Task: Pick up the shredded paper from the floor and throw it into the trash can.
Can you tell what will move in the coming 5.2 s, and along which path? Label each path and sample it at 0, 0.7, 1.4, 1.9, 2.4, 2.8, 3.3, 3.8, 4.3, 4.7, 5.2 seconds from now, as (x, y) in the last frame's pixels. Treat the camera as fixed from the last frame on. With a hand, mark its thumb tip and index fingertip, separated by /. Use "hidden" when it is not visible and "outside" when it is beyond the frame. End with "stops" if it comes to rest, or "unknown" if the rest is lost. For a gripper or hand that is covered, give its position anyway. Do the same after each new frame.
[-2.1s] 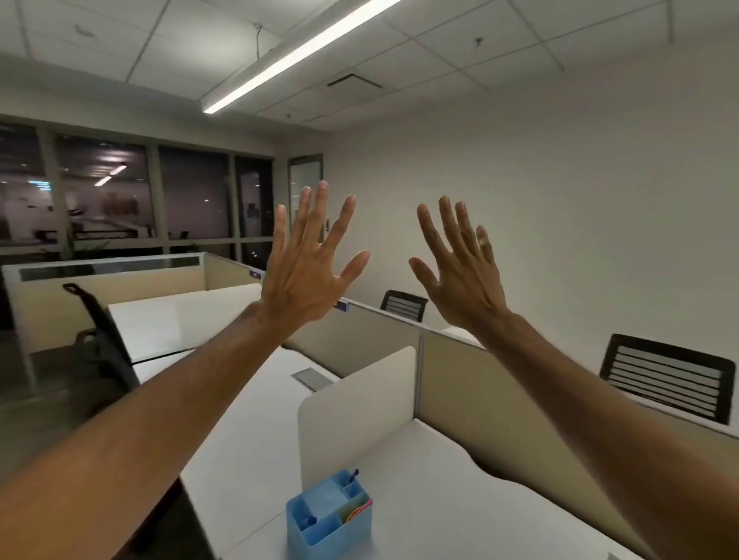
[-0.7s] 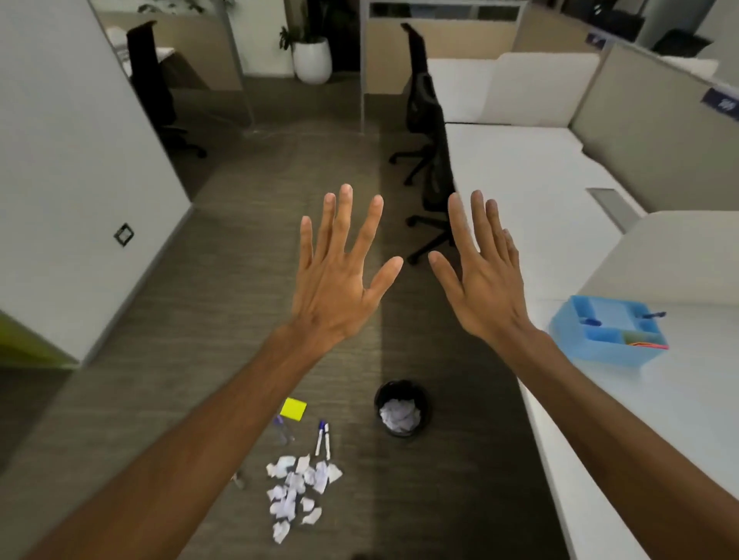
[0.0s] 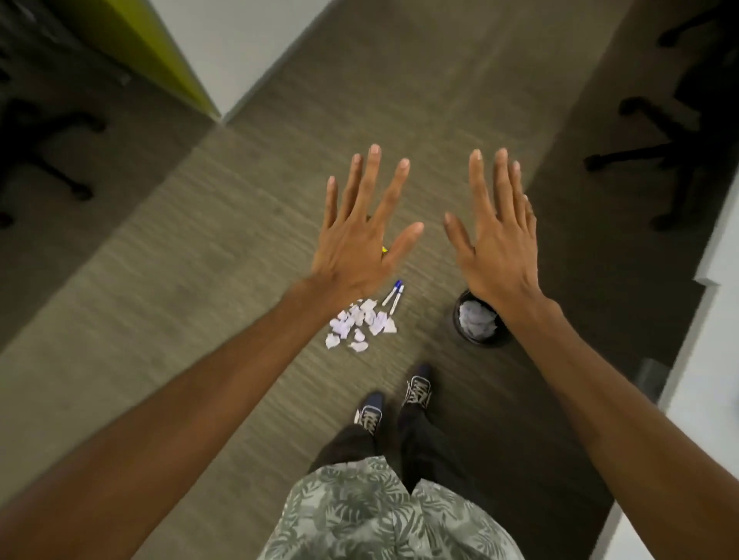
handful of white paper scraps: (339, 326) (339, 326) (339, 326) (339, 326) (342, 320) (343, 316) (351, 304) (414, 288) (482, 306) (482, 311) hidden
handful of white paper scraps: (386, 324) (386, 324) (386, 324) (386, 324) (380, 323) (383, 320) (384, 311) (432, 301) (491, 320) (490, 319) hidden
left hand: (417, 224)/(400, 164) (346, 265)/(335, 240) (342, 344)/(340, 310) (339, 341)/(338, 311) (342, 328)/(342, 316) (339, 320)/(340, 312) (347, 307)/(347, 298) (407, 292)/(412, 285) (481, 306)/(486, 303) (480, 316)/(486, 300) (459, 300)/(461, 286)
right hand: (451, 211)/(485, 155) (377, 276)/(387, 242) (373, 333)/(383, 306) (365, 334)/(379, 306) (376, 324)/(377, 314) (379, 320)/(380, 317) (377, 310)/(379, 308) (425, 298)/(428, 293) (487, 315)/(489, 313) (490, 316)/(490, 314) (485, 307)/(483, 297)

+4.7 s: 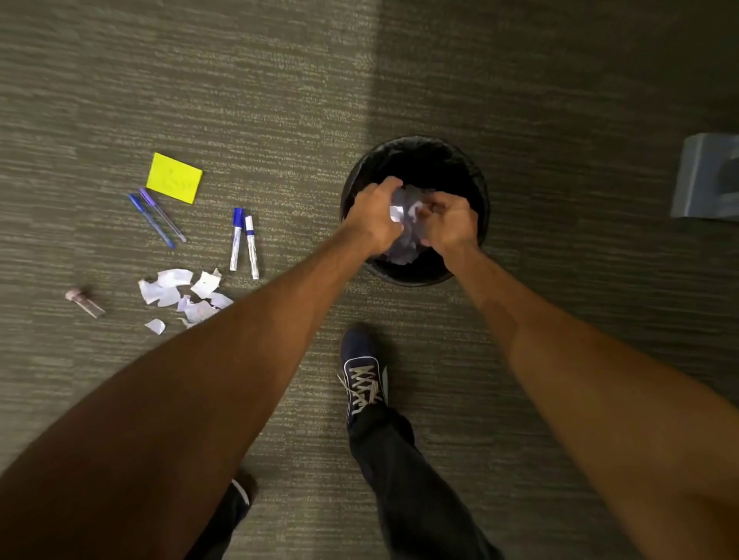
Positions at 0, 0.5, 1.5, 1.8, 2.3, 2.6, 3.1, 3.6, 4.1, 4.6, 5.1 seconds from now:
handful of white paper scraps: (196, 323) (196, 323) (196, 323) (196, 323) (196, 327) (203, 321) (201, 319) (181, 316) (256, 253) (396, 199) hidden
handful of white paper scraps: (211, 305) (211, 305) (211, 305) (211, 305) (213, 322) (214, 320) (214, 320) (204, 321) (284, 261) (418, 200) hidden
left hand: (401, 223)/(397, 179) (325, 228)/(312, 187) (205, 381)/(155, 334) (199, 361)/(153, 309) (196, 348)/(175, 304) (191, 341)/(186, 303) (179, 339)/(184, 331) (157, 336)/(159, 331) (225, 280)/(229, 275) (369, 231)/(376, 209) (409, 235)/(395, 183)
right hand: (422, 210)/(419, 204) (395, 212)/(380, 186) (233, 396)/(210, 330) (216, 373)/(196, 317) (227, 338)/(204, 312) (227, 330)/(208, 317) (229, 323)/(216, 314) (215, 328)/(205, 321) (300, 288)/(285, 263) (426, 238)/(416, 207) (436, 233)/(432, 212)

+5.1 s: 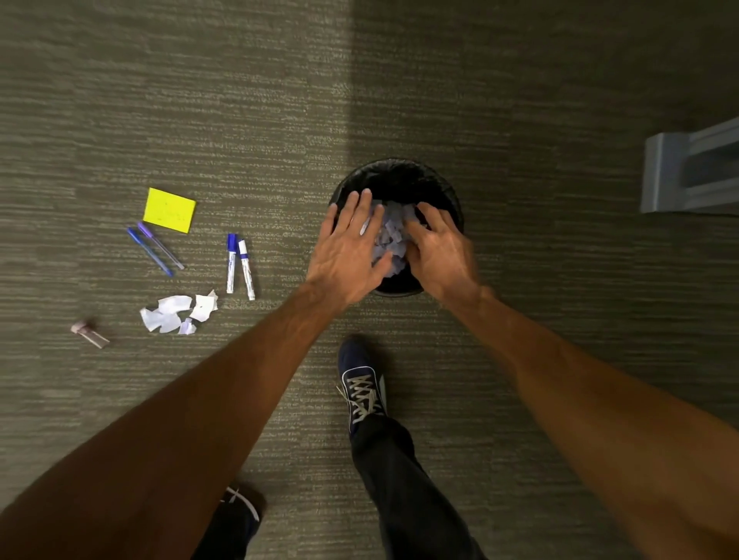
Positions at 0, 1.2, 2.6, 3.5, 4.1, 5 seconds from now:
handful of white paper scraps: (165, 313) (165, 313) (139, 332) (352, 246) (386, 233) hidden
handful of white paper scraps: (203, 307) (203, 307) (180, 313) (378, 240) (402, 230) hidden
left hand: (389, 251)/(374, 204) (179, 376)/(113, 336) (134, 335)/(128, 325) (355, 261)/(354, 242) (386, 254)/(377, 208) (171, 347)/(129, 318)
right hand: (414, 246)/(410, 227) (204, 362)/(182, 317) (175, 315)/(173, 316) (372, 246)/(380, 237) (397, 246)/(403, 218) (191, 346)/(192, 317)

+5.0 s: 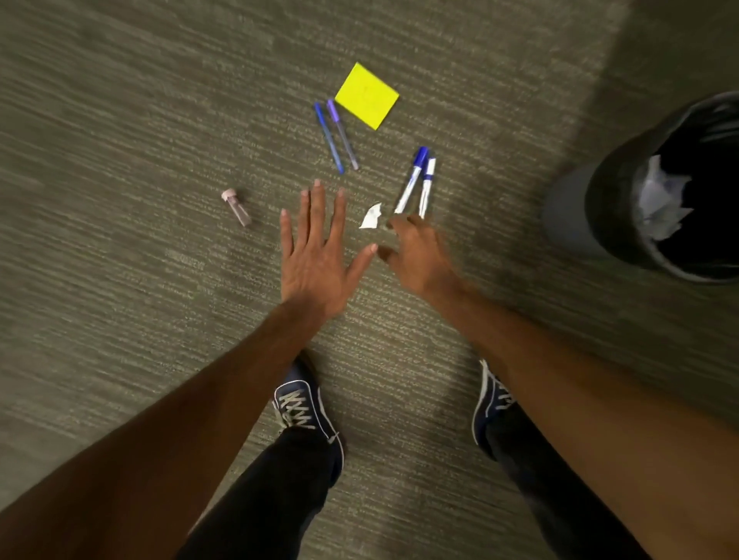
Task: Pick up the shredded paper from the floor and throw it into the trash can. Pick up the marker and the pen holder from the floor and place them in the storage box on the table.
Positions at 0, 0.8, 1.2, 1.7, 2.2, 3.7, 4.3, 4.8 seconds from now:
small white paper scrap: (372, 217) (374, 216) (501, 183) (703, 199) hidden hidden hidden hidden
pair of blue-capped white markers: (420, 184) (420, 184) (420, 184) (420, 184) (420, 184) (421, 181) (372, 193) (290, 210)
left hand: (370, 244)/(334, 192) (343, 242)/(318, 199) (398, 228)/(369, 173) (500, 219)/(469, 156) (506, 218)/(473, 156) (412, 199)/(402, 179) (385, 229)/(381, 193) (305, 212)/(309, 211)
right hand: (377, 252)/(386, 219) (380, 218)/(370, 221) (499, 189)/(502, 181) (720, 201)/(719, 192) (720, 180)/outside (422, 208)/(428, 196) (383, 219)/(379, 200) (314, 230)/(307, 219)

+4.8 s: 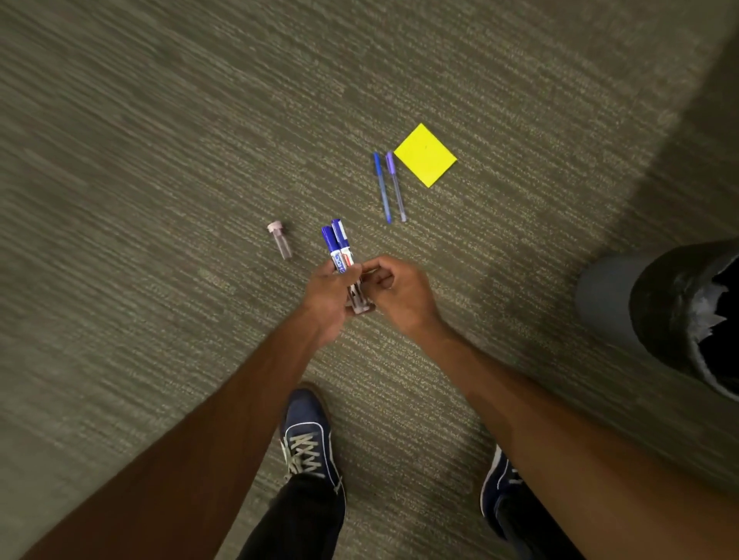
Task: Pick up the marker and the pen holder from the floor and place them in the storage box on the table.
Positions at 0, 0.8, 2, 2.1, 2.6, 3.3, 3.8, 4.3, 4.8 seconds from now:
pair of blue-capped white markers: (345, 264) (243, 267) hidden hidden hidden hidden hidden hidden hidden
left hand: (358, 268)/(362, 268) (260, 271)/(253, 269) unknown
right hand: (367, 288)/(362, 277) (284, 254)/(279, 230) unknown

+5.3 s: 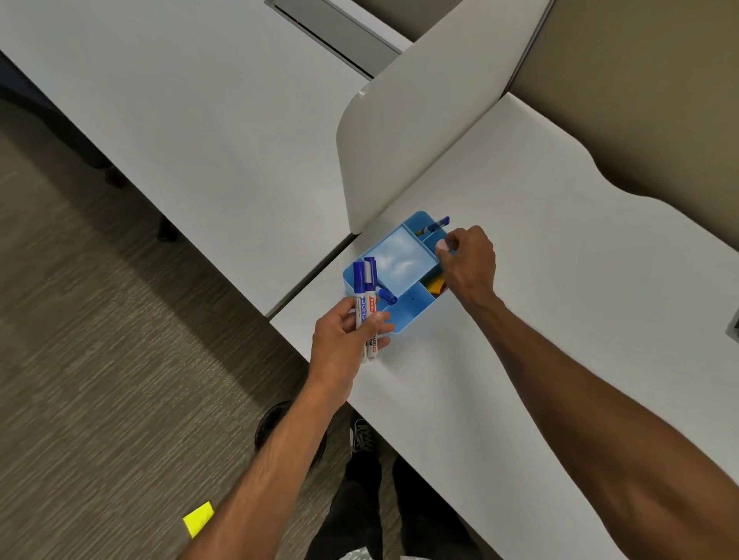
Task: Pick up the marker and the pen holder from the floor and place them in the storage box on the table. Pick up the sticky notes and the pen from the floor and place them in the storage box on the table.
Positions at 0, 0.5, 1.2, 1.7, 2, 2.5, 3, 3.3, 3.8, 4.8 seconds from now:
pair of blue-capped white markers: (367, 308) (368, 304) (385, 306) (398, 281) (381, 286) (371, 292) (375, 300) (375, 300) (375, 300) hidden
left hand: (385, 313)/(375, 295) (384, 310)/(378, 297) (398, 323)/(392, 312) (358, 311)/(329, 279) (359, 325)/(323, 279) (342, 335)/(309, 291) (326, 353)/(294, 306) (308, 387)/(265, 338) outside/(169, 548) outside
right hand: (444, 240)/(448, 242) (435, 244)/(438, 235) (409, 289)/(405, 280) (410, 280)/(411, 266) (389, 286)/(389, 275) (367, 304)/(382, 285) (357, 333)/(367, 279) (340, 360)/(344, 303) (282, 527)/(261, 459) outside

